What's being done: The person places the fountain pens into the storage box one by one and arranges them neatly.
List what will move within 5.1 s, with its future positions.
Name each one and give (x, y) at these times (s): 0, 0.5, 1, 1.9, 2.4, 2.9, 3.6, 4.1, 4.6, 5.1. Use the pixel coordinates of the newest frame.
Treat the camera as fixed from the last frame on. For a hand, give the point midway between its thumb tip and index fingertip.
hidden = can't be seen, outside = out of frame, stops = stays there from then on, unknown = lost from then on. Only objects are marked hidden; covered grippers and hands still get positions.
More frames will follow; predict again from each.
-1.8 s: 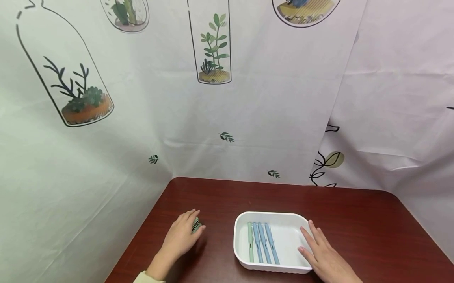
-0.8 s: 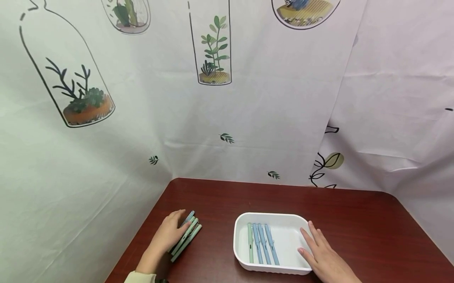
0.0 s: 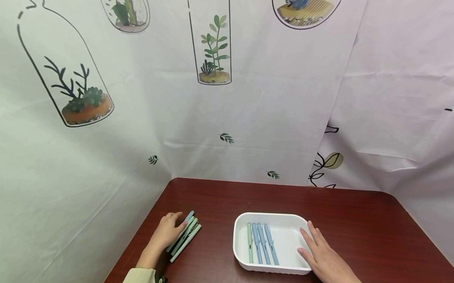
light blue fountain pen: (181, 226) (181, 226) (181, 226) (181, 227) (181, 227) (181, 226) (190, 222) (204, 225) (221, 228) (234, 231)
left hand: (179, 221) (179, 224) (180, 225) (179, 228) (180, 229) (179, 226) (187, 220) (204, 225) (222, 230) (235, 232)

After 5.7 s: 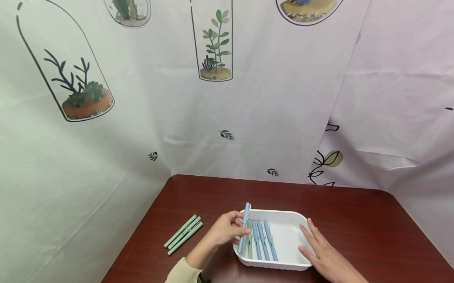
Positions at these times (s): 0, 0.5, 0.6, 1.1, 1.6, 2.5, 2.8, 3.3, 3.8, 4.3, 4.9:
light blue fountain pen: (244, 227) (252, 228) (253, 228) (262, 229) (271, 231) (281, 234) (282, 235) (288, 238) (291, 239) stops
left hand: (245, 229) (254, 229) (255, 230) (265, 230) (274, 233) (284, 237) (285, 239) (290, 244) (293, 247) (297, 246) (291, 240)

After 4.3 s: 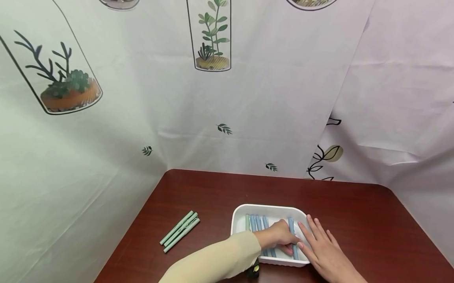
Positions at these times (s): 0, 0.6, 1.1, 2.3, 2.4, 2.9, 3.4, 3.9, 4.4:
left hand: (296, 244) (290, 238) (284, 233) (256, 226) (252, 225) (232, 222) (210, 220) (194, 219) (183, 220)

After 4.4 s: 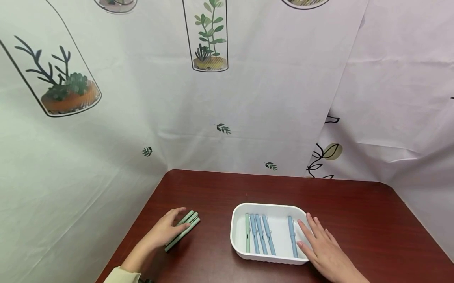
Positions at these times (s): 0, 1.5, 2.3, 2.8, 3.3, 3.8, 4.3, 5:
light green fountain pen: (177, 226) (177, 226) (178, 226) (178, 225) (181, 221) (193, 223) (198, 224) (214, 225)
left hand: (183, 219) (177, 223) (176, 225) (175, 226) (178, 220) (190, 222) (197, 223) (213, 224)

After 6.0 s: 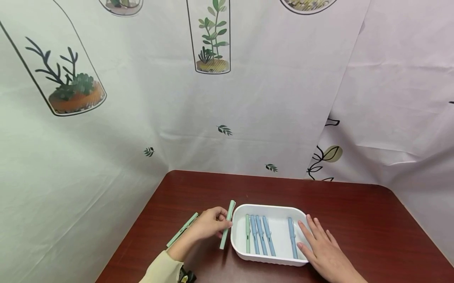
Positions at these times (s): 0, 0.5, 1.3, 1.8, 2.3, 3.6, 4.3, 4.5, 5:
light green fountain pen: (228, 225) (235, 224) (245, 224) (256, 224) (264, 225) (279, 232) (283, 235) stops
left hand: (228, 225) (234, 224) (245, 223) (256, 224) (265, 224) (281, 233) (284, 240) (285, 241) (286, 244)

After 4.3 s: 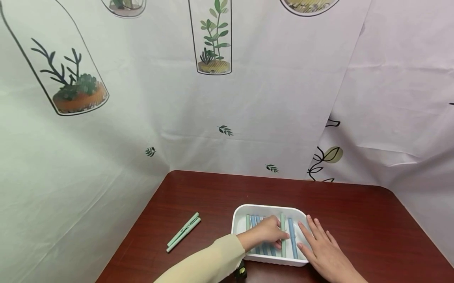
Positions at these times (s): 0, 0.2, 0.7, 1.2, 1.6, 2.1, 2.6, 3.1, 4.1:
left hand: (284, 240) (285, 242) (286, 244) (283, 234) (283, 233) (284, 234) (270, 237) (260, 232) (223, 222)

